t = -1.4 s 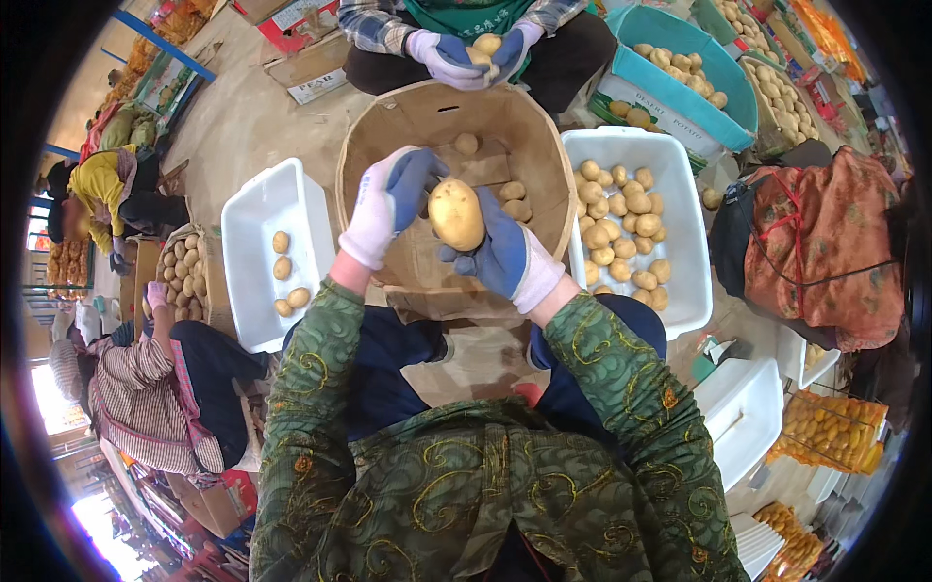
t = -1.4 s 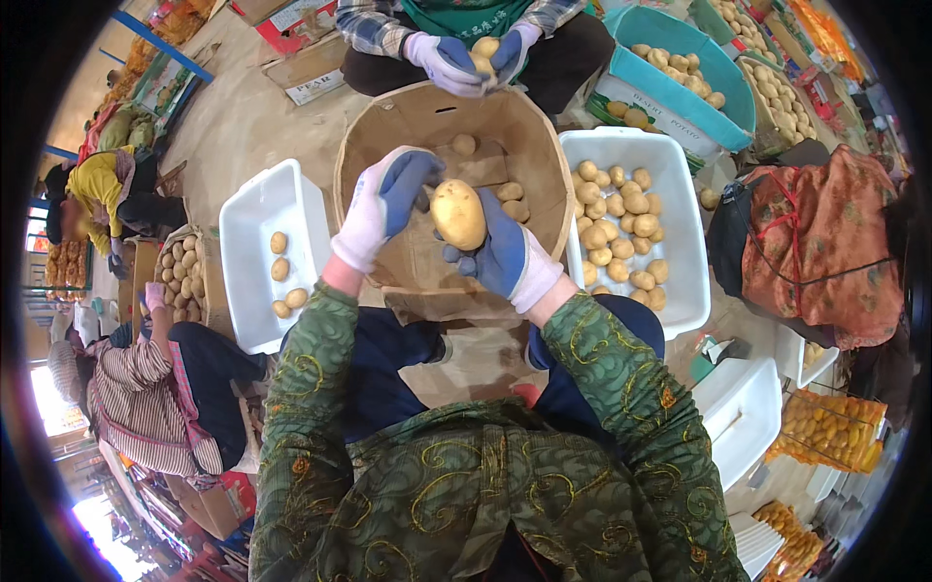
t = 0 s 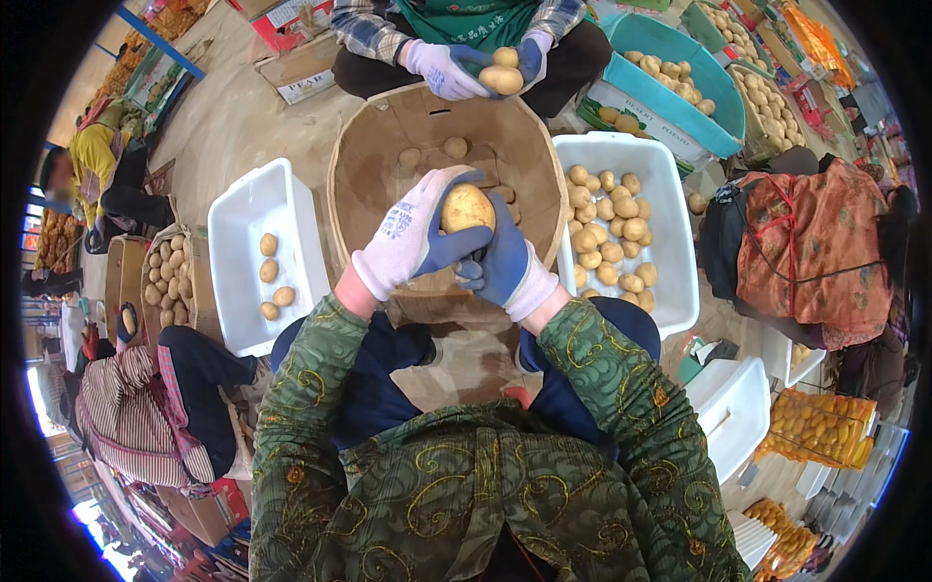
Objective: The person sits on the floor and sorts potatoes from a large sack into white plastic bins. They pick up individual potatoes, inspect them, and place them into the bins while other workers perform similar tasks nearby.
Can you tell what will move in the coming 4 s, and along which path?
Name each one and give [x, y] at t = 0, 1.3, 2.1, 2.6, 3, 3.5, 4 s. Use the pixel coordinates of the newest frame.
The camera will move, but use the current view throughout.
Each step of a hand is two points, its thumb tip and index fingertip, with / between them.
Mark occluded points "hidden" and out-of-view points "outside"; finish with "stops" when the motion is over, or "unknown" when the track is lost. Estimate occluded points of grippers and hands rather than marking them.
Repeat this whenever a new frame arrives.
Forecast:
oblong tan potato: hidden hidden [460, 195] [476, 222] [469, 223] [480, 221] [604, 187]
left hand: [474, 223]/[473, 175] [452, 219]/[459, 206] [467, 171]/[485, 189] [479, 236]/[487, 189] [462, 206]/[464, 184] [487, 218]/[484, 190] [456, 208]/[455, 220]
right hand: [495, 188]/[449, 217] [603, 196]/[569, 183] [517, 200]/[493, 196] [484, 196]/[465, 191] [488, 191]/[447, 219] [501, 191]/[458, 212] [628, 185]/[586, 169]

